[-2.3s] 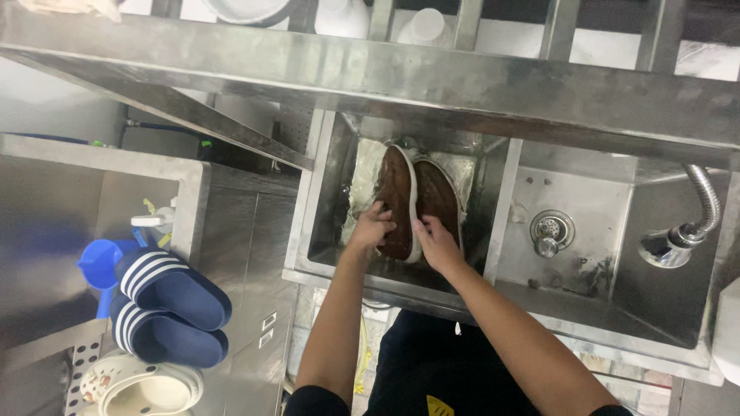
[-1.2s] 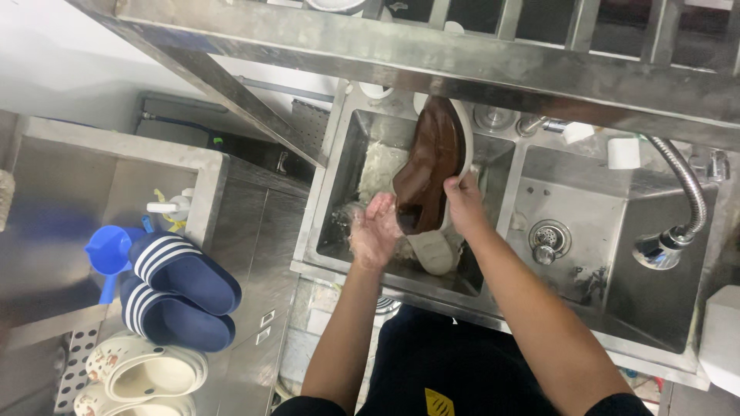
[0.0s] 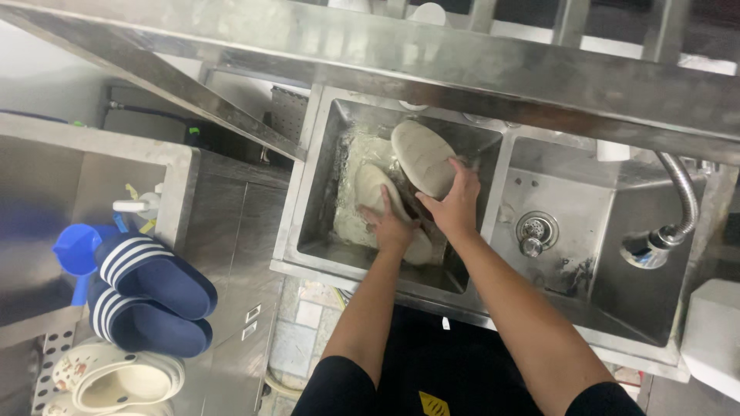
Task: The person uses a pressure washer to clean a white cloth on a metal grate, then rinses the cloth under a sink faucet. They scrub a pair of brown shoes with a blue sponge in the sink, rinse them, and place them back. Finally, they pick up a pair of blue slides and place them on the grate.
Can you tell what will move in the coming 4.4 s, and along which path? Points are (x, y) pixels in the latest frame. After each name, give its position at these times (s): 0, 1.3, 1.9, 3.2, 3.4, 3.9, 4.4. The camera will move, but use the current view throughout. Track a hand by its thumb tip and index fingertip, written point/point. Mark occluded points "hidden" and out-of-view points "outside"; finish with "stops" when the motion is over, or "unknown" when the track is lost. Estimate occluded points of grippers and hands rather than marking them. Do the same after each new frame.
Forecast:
brown leather shoe with white sole: (424, 159) (425, 212) (432, 198) (411, 214) (415, 207) (428, 192) (414, 195)
brown leather shoe with white sole: (387, 208) (368, 204) (367, 187) (358, 181) (360, 183) (364, 188) (352, 184)
left hand: (422, 223)/(381, 187) (355, 218)/(340, 188) (392, 227)/(365, 189) (386, 237)/(375, 220) (380, 249)/(368, 230) (375, 263)/(371, 246) (369, 259)/(365, 246)
right hand: (420, 197)/(454, 159) (436, 230)/(446, 194) (412, 246)/(445, 200) (410, 241)/(435, 196) (416, 226)/(429, 199) (426, 210)/(440, 194) (421, 215)/(433, 194)

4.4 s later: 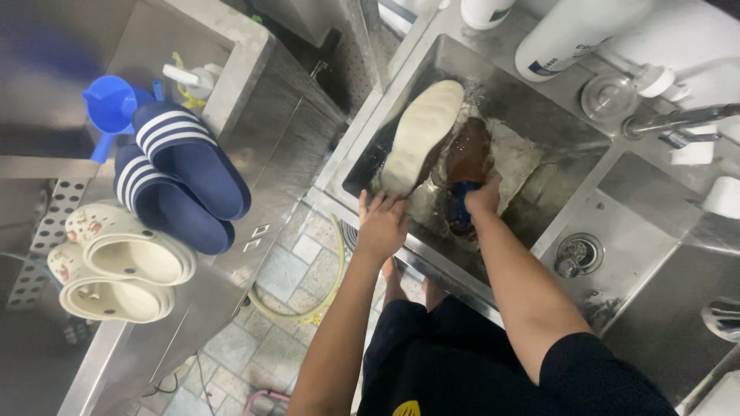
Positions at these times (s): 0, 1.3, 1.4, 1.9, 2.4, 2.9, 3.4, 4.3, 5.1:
brown leather shoe with white sole: (467, 171) (442, 187) (442, 189) (468, 174) (505, 179) (490, 187) (490, 186) (477, 183) (475, 182)
brown leather shoe with white sole: (421, 134) (428, 141) (432, 137) (432, 224) (458, 186) (439, 163) (445, 156) (445, 160) (453, 161)
left hand: (406, 221)/(405, 205) (444, 177)/(390, 133) (450, 172)/(393, 132) (425, 182)/(415, 187) (435, 206)/(430, 191) (417, 207)/(413, 205) (419, 209)/(428, 187) (449, 223)/(438, 181) (428, 207)/(438, 189)
right hand: (466, 195)/(487, 178) (446, 213)/(455, 176) (446, 201)/(449, 175) (490, 208)/(491, 178) (504, 218)/(530, 179) (454, 223)/(498, 186) (449, 224)/(495, 180) (461, 222)/(494, 184) (453, 221)/(493, 191)

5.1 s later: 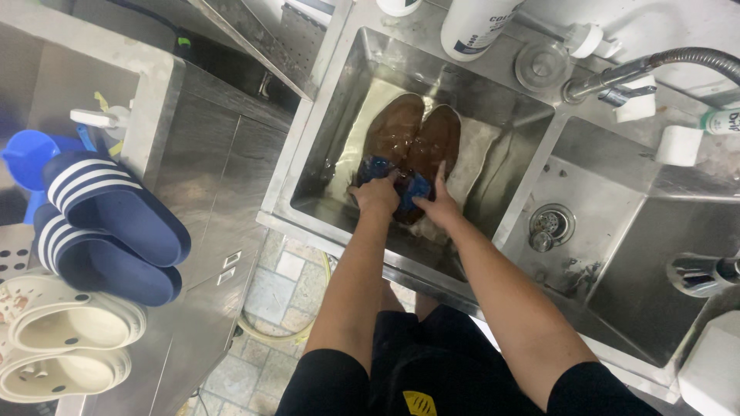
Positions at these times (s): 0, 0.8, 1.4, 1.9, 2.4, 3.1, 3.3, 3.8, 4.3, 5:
brown leather shoe with white sole: (429, 159) (431, 157) (424, 163) (437, 153) (456, 157) (481, 141) (498, 129) (501, 112) (470, 123) (438, 170)
left hand: (388, 193)/(395, 174) (386, 187)/(395, 175) (381, 199)/(393, 173) (412, 194)/(400, 169) (413, 186)/(416, 162) (367, 168)/(400, 154) (369, 156)/(404, 141) (374, 155)/(404, 139) (384, 163)/(374, 154) (368, 188)/(366, 171)
right hand: (416, 202)/(449, 164) (417, 204)/(450, 166) (415, 196)/(448, 155) (437, 194)/(439, 167) (496, 157)/(443, 148) (514, 147)/(471, 132) (523, 145)/(504, 121) (507, 149)/(524, 116) (465, 156)/(502, 107) (451, 162)/(440, 157)

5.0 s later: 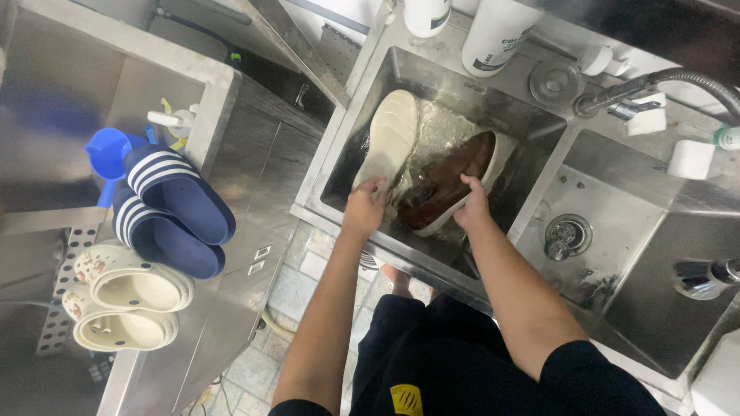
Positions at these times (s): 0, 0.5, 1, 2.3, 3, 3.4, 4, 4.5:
brown leather shoe with white sole: (451, 183) (483, 145) (485, 143) (445, 163) stops
left hand: (382, 194)/(382, 178) (402, 173)/(419, 171) (407, 184)/(409, 181) (424, 202)/(443, 183) (591, 140)/(591, 135) (602, 193)/(607, 182) (635, 230)/(632, 229) (645, 222)/(640, 215)
right hand: (463, 175)/(453, 170) (486, 173)/(499, 137) (471, 171)/(519, 129) (497, 216)/(497, 199) (620, 259)/(613, 260) (626, 235)/(613, 226) (660, 246)/(643, 228) (684, 241)/(657, 223)

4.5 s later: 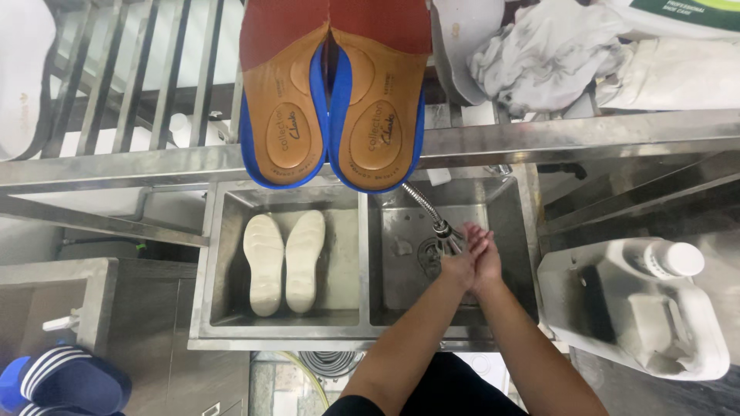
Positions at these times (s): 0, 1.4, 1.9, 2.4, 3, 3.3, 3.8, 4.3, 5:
navy slide with white stripes: (75, 379) (75, 410) outside (333, 408) outside (437, 303) (394, 259) (263, 264) (273, 283)
navy slide with white stripes: hidden outside outside (287, 343) (454, 336) (393, 254) (364, 231) (265, 249) (277, 259)
left hand: (465, 232)/(464, 228) (126, 380)/(109, 404) (94, 403)/(92, 411) (318, 336)/(306, 335) (455, 341)/(444, 332) (414, 262)/(404, 255) (396, 242)/(385, 239) (293, 269)/(286, 263) (296, 283)/(292, 274)
right hand: (488, 234)/(467, 231) (486, 245)/(476, 243) (483, 257)/(475, 248) (509, 352)/(502, 339) (562, 394)/(531, 365) (479, 327)/(483, 315) (423, 288)/(426, 282) (367, 175)/(368, 157) (372, 211)/(364, 199)

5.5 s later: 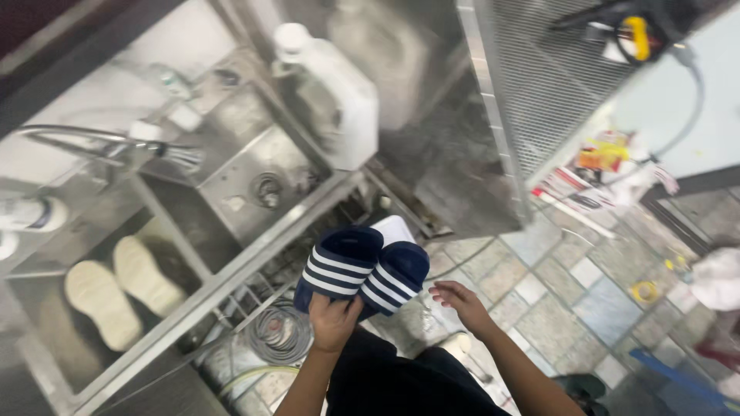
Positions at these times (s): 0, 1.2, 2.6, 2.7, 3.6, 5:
navy slide with white stripes: (391, 281) (602, 190) (599, 209) (597, 207) (579, 228) (579, 238)
navy slide with white stripes: (338, 268) outside outside stops
small white sponge: hidden hidden (641, 141) (630, 162) (620, 204) (636, 208)
left hand: (360, 290)/(356, 280) (588, 177)/(579, 172) (619, 208)/(607, 205) (619, 213)/(610, 210) (594, 231)/(588, 225) (590, 224)/(582, 228)
right hand: (446, 292)/(436, 283) (720, 212)/(715, 200) (642, 141)/(635, 131) (638, 164)/(627, 157) (624, 209)/(614, 208) (635, 216)/(630, 214)

